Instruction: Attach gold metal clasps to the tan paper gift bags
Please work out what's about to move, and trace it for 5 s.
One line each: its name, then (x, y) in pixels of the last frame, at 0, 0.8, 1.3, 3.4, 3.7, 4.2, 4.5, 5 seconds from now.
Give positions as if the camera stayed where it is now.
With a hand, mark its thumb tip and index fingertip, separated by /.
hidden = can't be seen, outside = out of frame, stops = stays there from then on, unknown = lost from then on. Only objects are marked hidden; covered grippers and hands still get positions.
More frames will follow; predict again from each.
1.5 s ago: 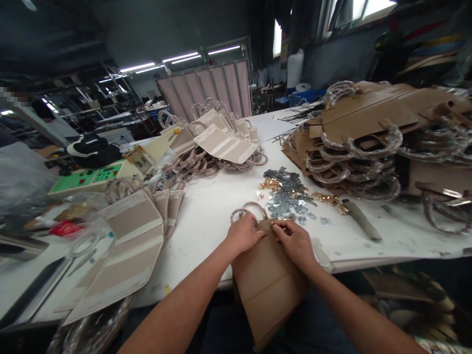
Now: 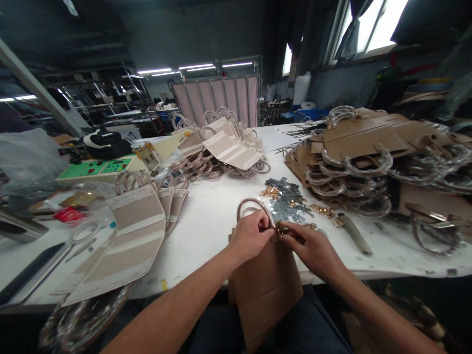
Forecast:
tan bag panel with handle: (267, 283) (254, 253) (152, 301) (101, 266) (101, 261) (102, 253) stops
tan bag panel with handle: hidden hidden (249, 251) (249, 251) (249, 251) (249, 251) (252, 252) (258, 255)
flat grey metal knife tool: (355, 234) (355, 234) (355, 234) (355, 234) (355, 234) (348, 224) (344, 218) (363, 226)
left hand: (271, 232)/(264, 230) (261, 272)/(247, 251) (135, 267)/(155, 241) unknown
right hand: (285, 235)/(279, 224) (271, 224)/(269, 221) (138, 272)/(152, 257) (128, 280)/(150, 248) (121, 284)/(148, 245) (320, 219)/(323, 209) (346, 221)/(345, 213) (357, 227)/(355, 218)

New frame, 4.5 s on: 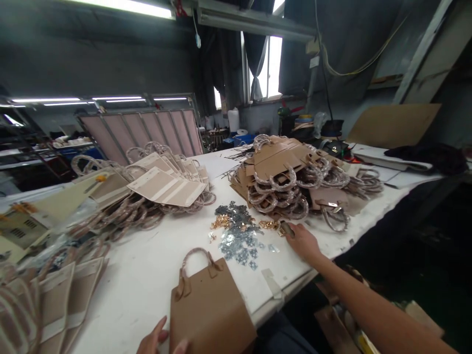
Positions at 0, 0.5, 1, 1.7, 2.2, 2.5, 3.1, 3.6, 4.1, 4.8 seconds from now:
tan bag panel with handle: (211, 321) (219, 320) (221, 326) outside outside outside outside stops
flat grey metal knife tool: (288, 231) (302, 233) (311, 244) stops
gold metal clasp: hidden hidden hidden hidden (154, 347) outside outside outside outside outside
right hand: (290, 234)/(287, 226) (298, 237)/(295, 228) (276, 245)/(278, 245) (197, 315)/(195, 301) (196, 329)/(196, 318) (195, 313)/(192, 310) (181, 346)/(193, 353) (185, 338)/(192, 342) (177, 336)/(182, 333) (180, 333)/(179, 336)

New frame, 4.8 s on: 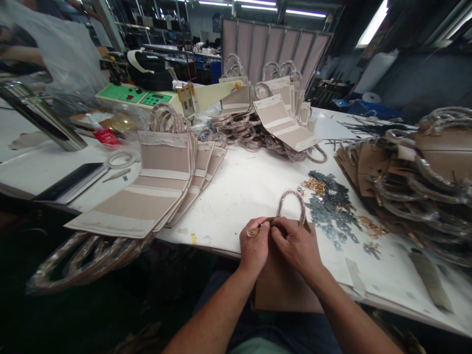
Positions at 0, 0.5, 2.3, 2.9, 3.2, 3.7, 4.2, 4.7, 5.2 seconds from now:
tan bag panel with handle: (286, 269) (287, 269) (301, 267) (300, 268) (301, 269) (297, 270) (297, 273) (302, 276) (306, 280)
gold metal clasp: (252, 233) (250, 232) (277, 227) (277, 226) hidden hidden hidden hidden hidden
right hand: (275, 228)/(271, 229) (277, 224)/(278, 227) (318, 231)/(309, 230) (311, 237)/(302, 235) (323, 230)/(314, 229) (321, 230)/(314, 229) (320, 232)/(314, 231) (327, 238)/(320, 231) (330, 239)/(324, 235)

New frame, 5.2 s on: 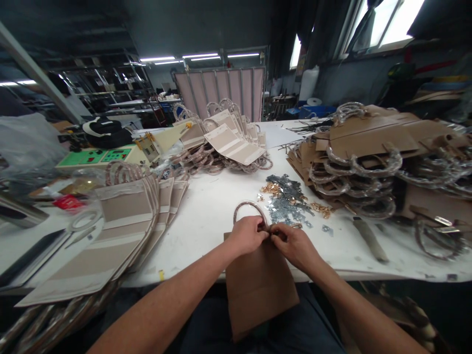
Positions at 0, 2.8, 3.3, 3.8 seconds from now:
tan bag panel with handle: (260, 281) hidden hidden (249, 277)

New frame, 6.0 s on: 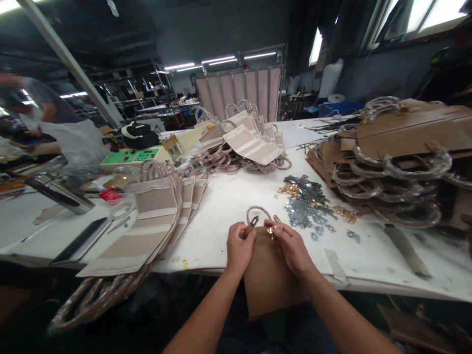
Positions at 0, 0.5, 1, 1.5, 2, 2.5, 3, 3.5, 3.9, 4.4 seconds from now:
tan bag panel with handle: (273, 272) (276, 264) (272, 261) stops
gold metal clasp: (253, 223) (256, 212) (250, 212) stops
left hand: (254, 233)/(251, 230) (258, 225)/(262, 226) (254, 223)/(260, 222) stops

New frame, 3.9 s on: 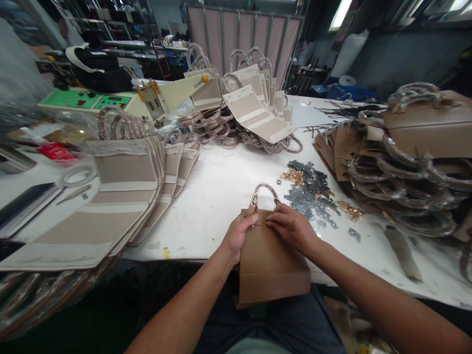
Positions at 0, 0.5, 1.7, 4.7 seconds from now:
tan bag panel with handle: (273, 259) (272, 261) hidden outside

